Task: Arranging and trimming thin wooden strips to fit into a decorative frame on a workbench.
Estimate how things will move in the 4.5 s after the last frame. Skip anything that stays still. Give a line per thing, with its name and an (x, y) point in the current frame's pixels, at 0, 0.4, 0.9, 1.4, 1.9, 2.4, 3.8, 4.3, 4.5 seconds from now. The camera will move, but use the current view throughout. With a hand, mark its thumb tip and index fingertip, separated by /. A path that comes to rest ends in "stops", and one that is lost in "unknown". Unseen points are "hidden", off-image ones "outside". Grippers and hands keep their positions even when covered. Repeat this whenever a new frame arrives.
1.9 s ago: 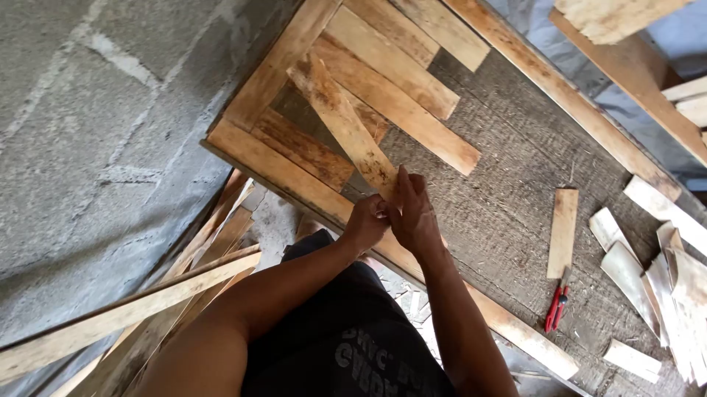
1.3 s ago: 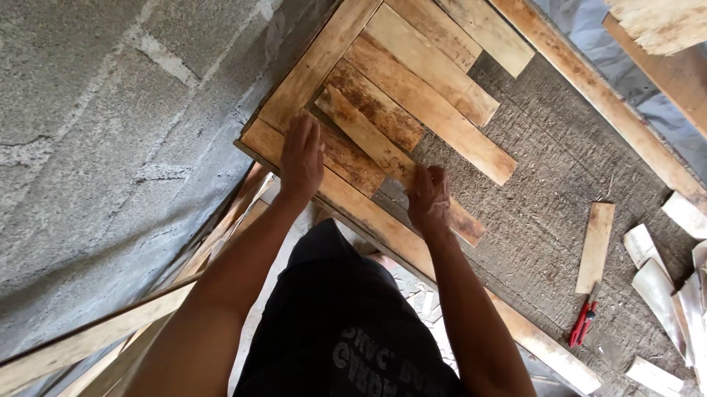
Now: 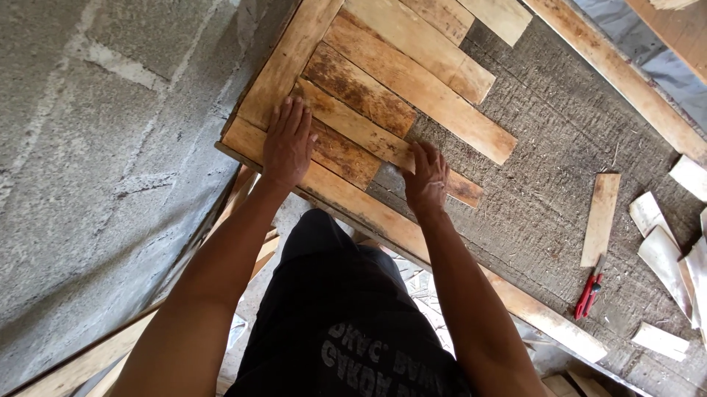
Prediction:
left hand: (315, 136)/(306, 107) (316, 134)/(306, 106) (315, 136)/(307, 108) (317, 135)/(309, 108) (290, 128)/(278, 105) (288, 135)/(280, 118) (286, 131)/(283, 116) stops
right hand: (401, 173)/(413, 144) (400, 174)/(413, 148) (403, 176)/(414, 149) (400, 173)/(413, 150) (399, 176)/(411, 161) (384, 176)/(386, 182) stops

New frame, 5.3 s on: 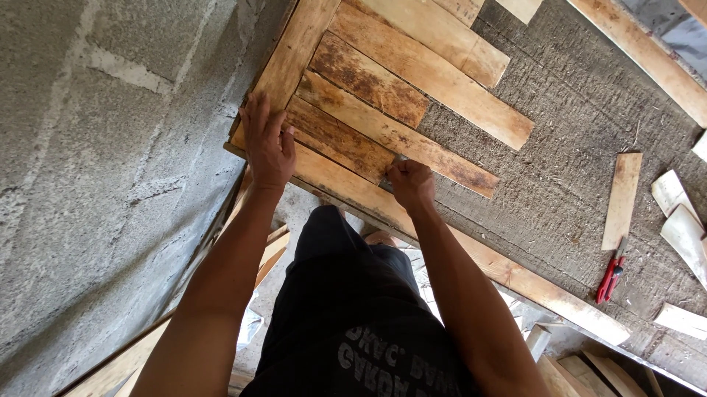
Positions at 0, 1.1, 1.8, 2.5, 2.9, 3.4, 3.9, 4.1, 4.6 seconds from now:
left hand: (289, 126)/(285, 113) (348, 146)/(341, 115) (361, 160)/(349, 127) (360, 159)/(349, 125) (362, 155)/(349, 121) (374, 100)/(359, 65) (372, 93)/(366, 60) stops
right hand: (389, 167)/(393, 174) (405, 166)/(419, 137) (405, 164)/(419, 138) (403, 161)/(417, 138) (404, 163)/(420, 136) (417, 142)/(431, 118) (415, 136)/(426, 112) (420, 126)/(424, 115) (420, 116)/(431, 116)

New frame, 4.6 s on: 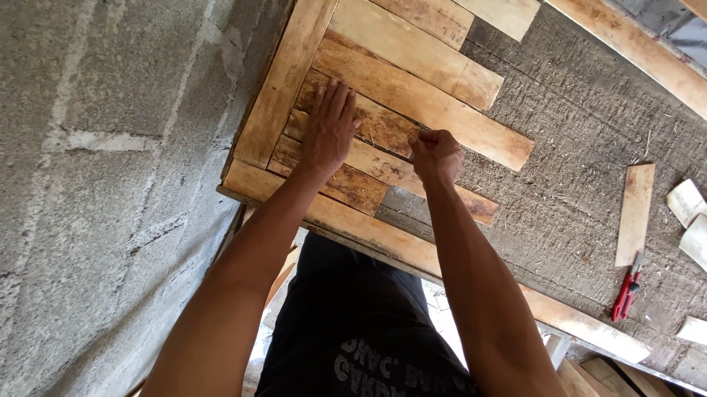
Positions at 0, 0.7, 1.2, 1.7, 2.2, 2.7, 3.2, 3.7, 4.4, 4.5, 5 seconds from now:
left hand: (360, 119)/(350, 89) (359, 118)/(350, 88) (358, 116)/(349, 88) (357, 115)/(349, 88) (358, 116)/(349, 87) (360, 120)/(350, 88) (359, 119)/(350, 87) (359, 119)/(350, 88) (360, 118)/(351, 85) (360, 117)/(351, 84) (376, 102)/(369, 67)
right hand: (412, 141)/(425, 139) (412, 141)/(422, 138) (410, 141)/(421, 137) (410, 141)/(420, 138) (428, 139)/(439, 132) (448, 143)/(459, 110) (436, 133)/(444, 101) (436, 131)/(441, 104) (436, 130)/(445, 102) (436, 130)/(446, 102) (467, 112)/(480, 82)

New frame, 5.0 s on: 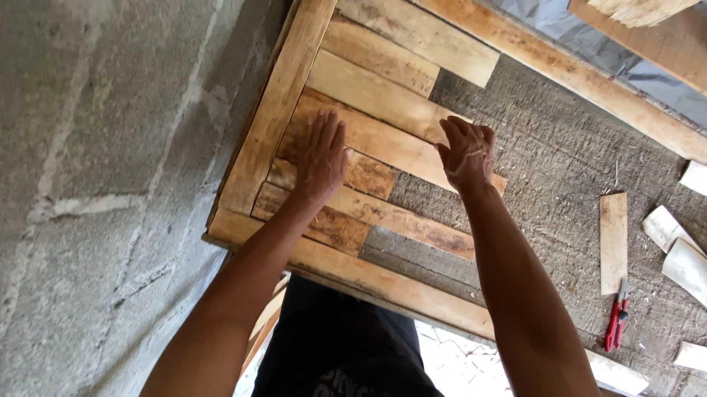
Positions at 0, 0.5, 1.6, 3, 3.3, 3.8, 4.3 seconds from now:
left hand: (351, 149)/(341, 119) (382, 112)/(372, 75) (379, 104)/(372, 69) stops
right hand: (436, 150)/(443, 123) (439, 152)/(443, 119) (442, 146)/(449, 114) (437, 68)/(443, 82) (437, 69)/(447, 84) (436, 73)/(451, 95) (438, 73)/(448, 84)

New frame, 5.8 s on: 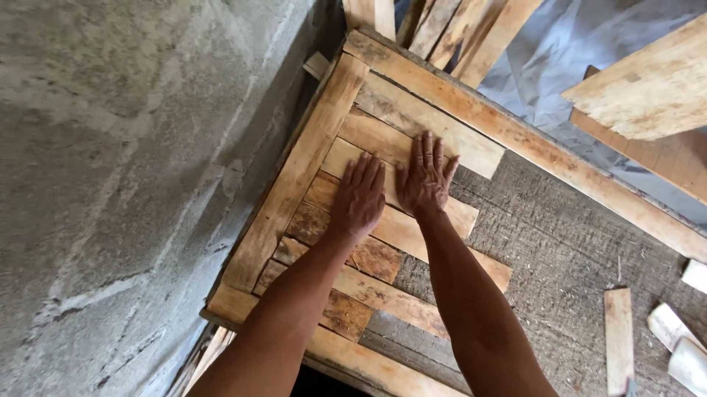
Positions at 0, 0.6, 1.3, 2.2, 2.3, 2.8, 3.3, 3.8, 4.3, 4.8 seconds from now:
left hand: (384, 191)/(380, 164) (381, 159)/(356, 123) (380, 162)/(349, 118) (365, 156)/(338, 114) (334, 171)/(303, 133) (272, 382)/(231, 360) (229, 351)/(209, 343) (224, 352)/(215, 339) (228, 343)/(224, 336) outside
right hand: (399, 165)/(419, 137) (400, 162)/(420, 133) (398, 163)/(421, 133) (401, 161)/(423, 132) (404, 161)/(424, 131) (438, 176)/(453, 150) outside outside outside outside

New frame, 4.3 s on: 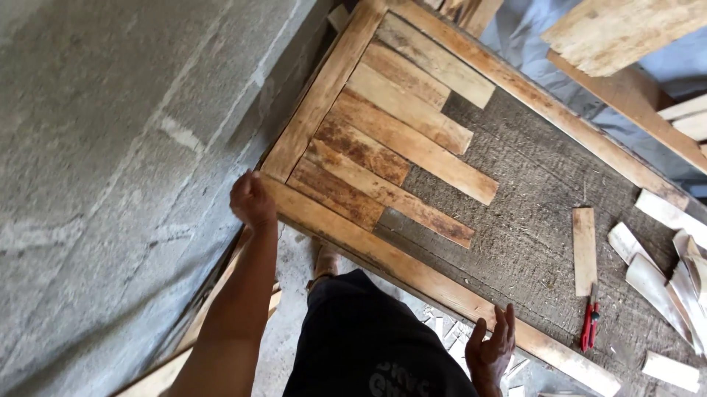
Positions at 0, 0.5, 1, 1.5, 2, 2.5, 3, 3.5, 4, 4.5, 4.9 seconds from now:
wide wood veneer sheet: hidden outside outside outside outside (696, 288) (706, 284) (594, 245) (533, 214) (506, 209) (504, 214)
red utility knife: (591, 321) (591, 321) (591, 321) (591, 321) (591, 321) (591, 321) (591, 321) (591, 321) (537, 301) (560, 287) (553, 270)
left hand: (254, 171)/(250, 170) (350, 251)/(331, 224) (443, 316)/(443, 294) (505, 334)/(508, 310) (528, 322)/(535, 291) (540, 326)/(530, 279) (554, 313)/(536, 276) (568, 316)/(563, 311) (515, 288)/(511, 283) (496, 282)/(491, 277) (492, 285)/(488, 282)
right hand: (482, 320)/(499, 307) (461, 323)/(463, 311) (531, 394)/(530, 382) outside/(584, 396) (632, 351)/(636, 346) (691, 307)/(672, 298) (663, 327)/(661, 322) (600, 322)/(595, 313) (577, 319)/(595, 314) (587, 309)/(596, 307) (573, 291)/(592, 288)

